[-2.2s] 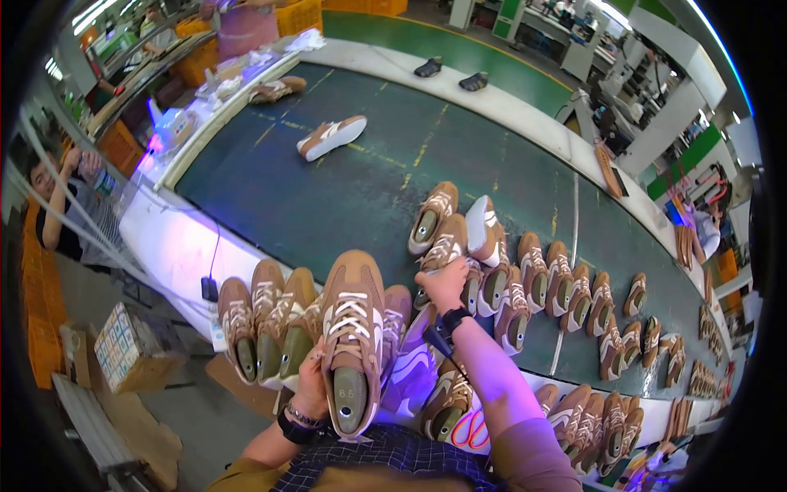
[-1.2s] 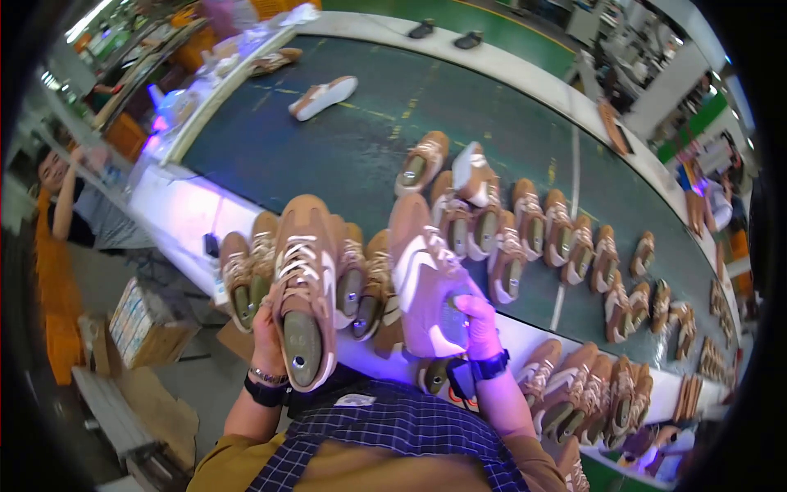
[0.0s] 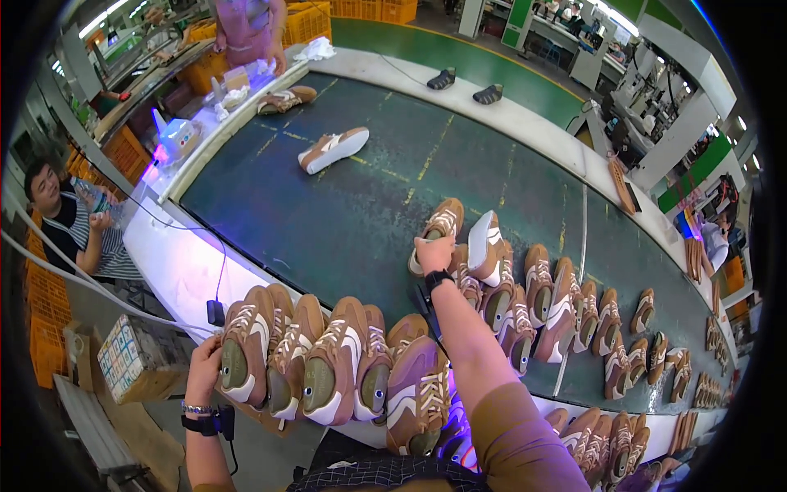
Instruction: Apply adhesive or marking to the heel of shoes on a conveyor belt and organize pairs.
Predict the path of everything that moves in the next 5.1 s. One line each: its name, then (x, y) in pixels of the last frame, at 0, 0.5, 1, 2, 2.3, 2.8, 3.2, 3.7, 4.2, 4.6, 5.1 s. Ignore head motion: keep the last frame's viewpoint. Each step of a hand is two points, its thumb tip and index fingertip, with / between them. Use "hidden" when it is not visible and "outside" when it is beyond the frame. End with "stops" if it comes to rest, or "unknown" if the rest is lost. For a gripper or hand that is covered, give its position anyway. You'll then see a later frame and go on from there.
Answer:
brown sneaker with white stripes: (414, 391) (414, 391) (409, 385) (427, 410) (438, 404) (459, 396) (467, 407) (473, 412) (470, 374) (468, 374) (464, 378)
brown sneaker with white stripes: (440, 230) (475, 254) (515, 418) (529, 438) (539, 448) (563, 446) (561, 457) (549, 448) (583, 418) stops
left hand: (224, 347)/(228, 338) (354, 459)/(360, 433) (404, 419)/(401, 402) (401, 425)/(436, 421) (432, 402)/(463, 394) (428, 403)/(464, 401) (439, 426)/(472, 408) (450, 425)/(471, 407) (470, 379)/(477, 360) (466, 380)/(471, 362) (461, 384)/(469, 367)
right hand: (419, 239)/(447, 238) (499, 271)/(483, 258) (525, 432)/(501, 398) (519, 466)/(524, 422) (514, 481)/(530, 437) (506, 484)/(548, 448) (550, 472)/(552, 418) (553, 452)/(529, 415) (588, 413)/(584, 389) (585, 413)/(578, 392) (581, 417)/(575, 395)

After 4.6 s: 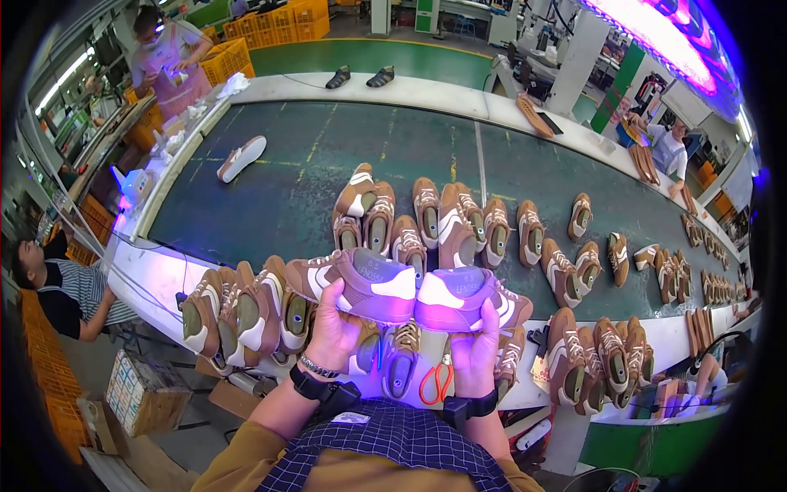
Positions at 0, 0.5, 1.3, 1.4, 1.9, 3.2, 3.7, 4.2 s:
brown sneaker with white stripes: (355, 285) (354, 289) (358, 290) (366, 293) (414, 307) (458, 333) (468, 333) (463, 354)
brown sneaker with white stripes: (471, 301) (472, 304) (471, 302) (473, 307) (473, 352) (519, 326) stops
thin applicator pen with teal tip: hidden hidden hidden hidden hidden (482, 355) (511, 343) (528, 353)
left hand: (338, 280)/(350, 271) (338, 286)/(351, 276) (343, 286)/(356, 277) (346, 287)/(362, 279) (387, 291)/(418, 292) (443, 353)/(467, 304) (445, 367)/(464, 311) (453, 374)/(472, 337)
right hand: (490, 301)/(481, 286) (486, 307)/(478, 290) (490, 302)/(480, 286) (493, 306)/(482, 291) (483, 350)/(492, 349) (455, 360)/(480, 317) (484, 350)/(482, 318) (516, 338)/(512, 332)

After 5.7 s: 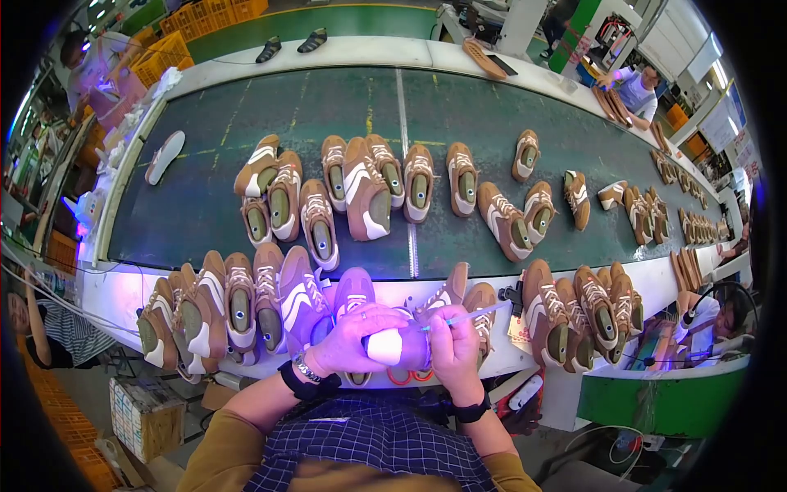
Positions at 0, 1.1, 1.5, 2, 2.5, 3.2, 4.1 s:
brown sneaker with white stripes: (398, 346) (404, 331) (405, 329) (406, 324) (408, 319) (415, 318) (428, 339)
thin applicator pen with teal tip: hidden (478, 323) (481, 325) (483, 335) (483, 339) (489, 318) hidden
left hand: (390, 365)/(407, 324) (399, 350)/(411, 310) (401, 350)/(412, 308) (400, 345)/(415, 303) (404, 338)/(418, 295) (410, 341)/(426, 299) (405, 364)/(397, 302)

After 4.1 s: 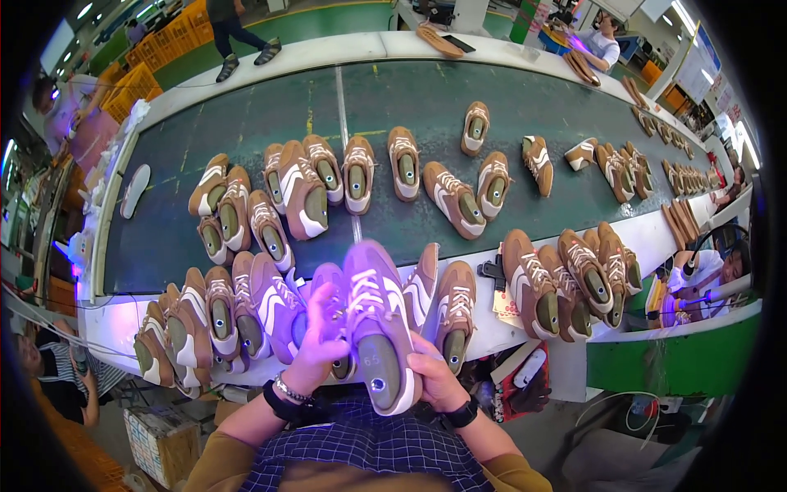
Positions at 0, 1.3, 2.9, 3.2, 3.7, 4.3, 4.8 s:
brown sneaker with white stripes: (379, 326) (230, 309) (259, 280) (263, 281) (266, 283) (268, 284) (252, 296)
brown sneaker with white stripes: (421, 289) (411, 286) (401, 280) (406, 284) (412, 291) (419, 299) (364, 314)
left hand: (350, 352)/(342, 292) (221, 321)/(244, 304) (245, 281)/(267, 267) (249, 281)/(272, 267) (252, 281)/(274, 269) (260, 283)/(279, 271) (244, 293)/(271, 277)
right hand: (407, 350)/(381, 332) (413, 290)/(424, 278) (417, 287)/(401, 264) (424, 290)/(407, 268) unknown

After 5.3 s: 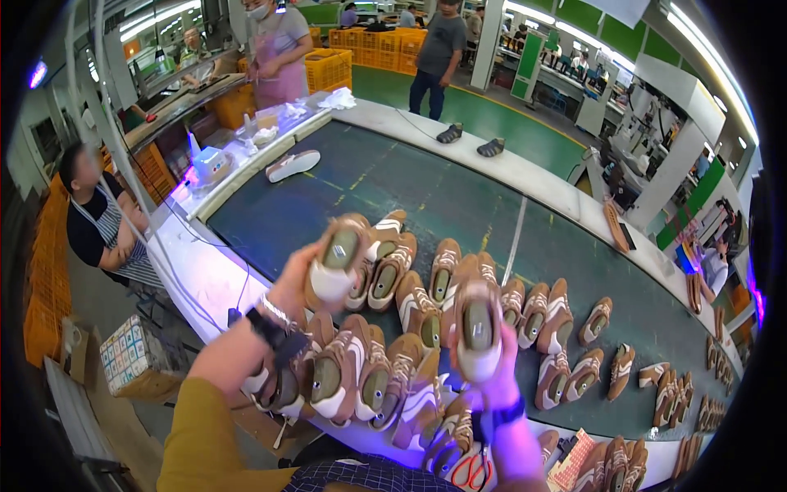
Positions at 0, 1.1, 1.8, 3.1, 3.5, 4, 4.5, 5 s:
brown sneaker with white stripes: (338, 261) (284, 199) stops
brown sneaker with white stripes: (477, 323) (424, 185) stops
brown sneaker with white stripes: (385, 234) (403, 231) (480, 343) (479, 341) (507, 352) (524, 367) (530, 385) (533, 424)
brown sneaker with white stripes: (359, 285) (359, 285) (361, 262) (348, 245) (434, 236) (496, 365) (495, 382) (477, 393)
left hand: (323, 242)/(349, 247) (381, 244)/(388, 246) (379, 265)/(378, 270) (338, 245)/(351, 245) (407, 258)/(426, 235) (489, 423)/(462, 342) (467, 381)/(480, 366) (455, 369)/(472, 370)
right hand: (503, 318)/(470, 303) (455, 315)/(450, 310) (511, 337)/(470, 323) (515, 344)/(465, 332) (546, 350)/(488, 337) (558, 383)/(531, 357) (559, 394)/(524, 378) (564, 436)/(536, 419)

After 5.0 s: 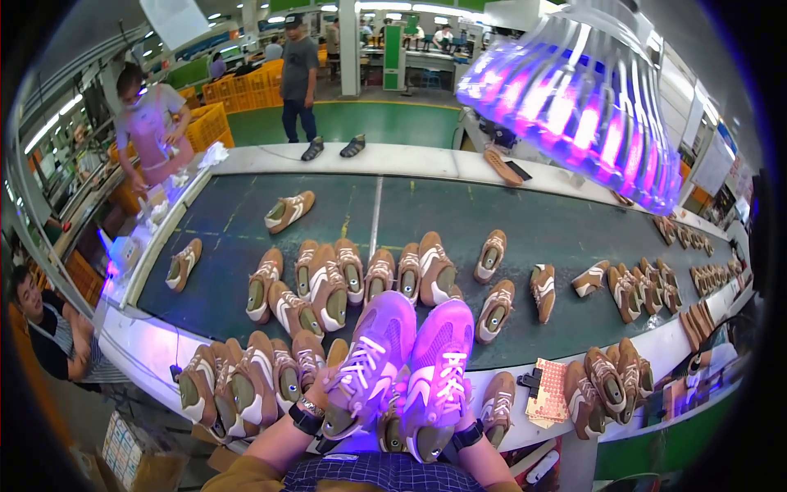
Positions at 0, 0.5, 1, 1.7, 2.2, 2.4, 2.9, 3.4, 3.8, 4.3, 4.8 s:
brown sneaker with white stripes: (437, 375) (481, 349) (465, 352) (470, 356) (426, 365) (392, 339) (327, 201) stops
brown sneaker with white stripes: (369, 363) (369, 328) (348, 345) (348, 347) (318, 354) (249, 311) (166, 280) (171, 294) stops
brown sneaker with white stripes: (264, 284) (264, 284) (264, 284) (264, 284) (264, 284) (264, 284) (264, 284) (250, 278) (244, 233) (355, 281) (379, 298)
left hand: (339, 349)/(362, 346) (344, 337)/(373, 325) (339, 348)/(347, 333) (344, 353)/(351, 341) (303, 355)/(327, 349) (232, 304)/(256, 296) (244, 277)/(243, 282) (255, 286)/(246, 279) (259, 255)/(240, 247) (373, 360)/(335, 312) (396, 377)/(358, 329)
right hand: (480, 377)/(435, 369) (502, 355)/(474, 331) (484, 358)/(473, 339) (483, 361)/(473, 345) (440, 356)/(409, 349) (399, 314)/(363, 321) (318, 241)/(317, 244) (334, 283)/(333, 285) (297, 261)/(294, 260) (384, 300)/(361, 285) (405, 324)/(383, 304)

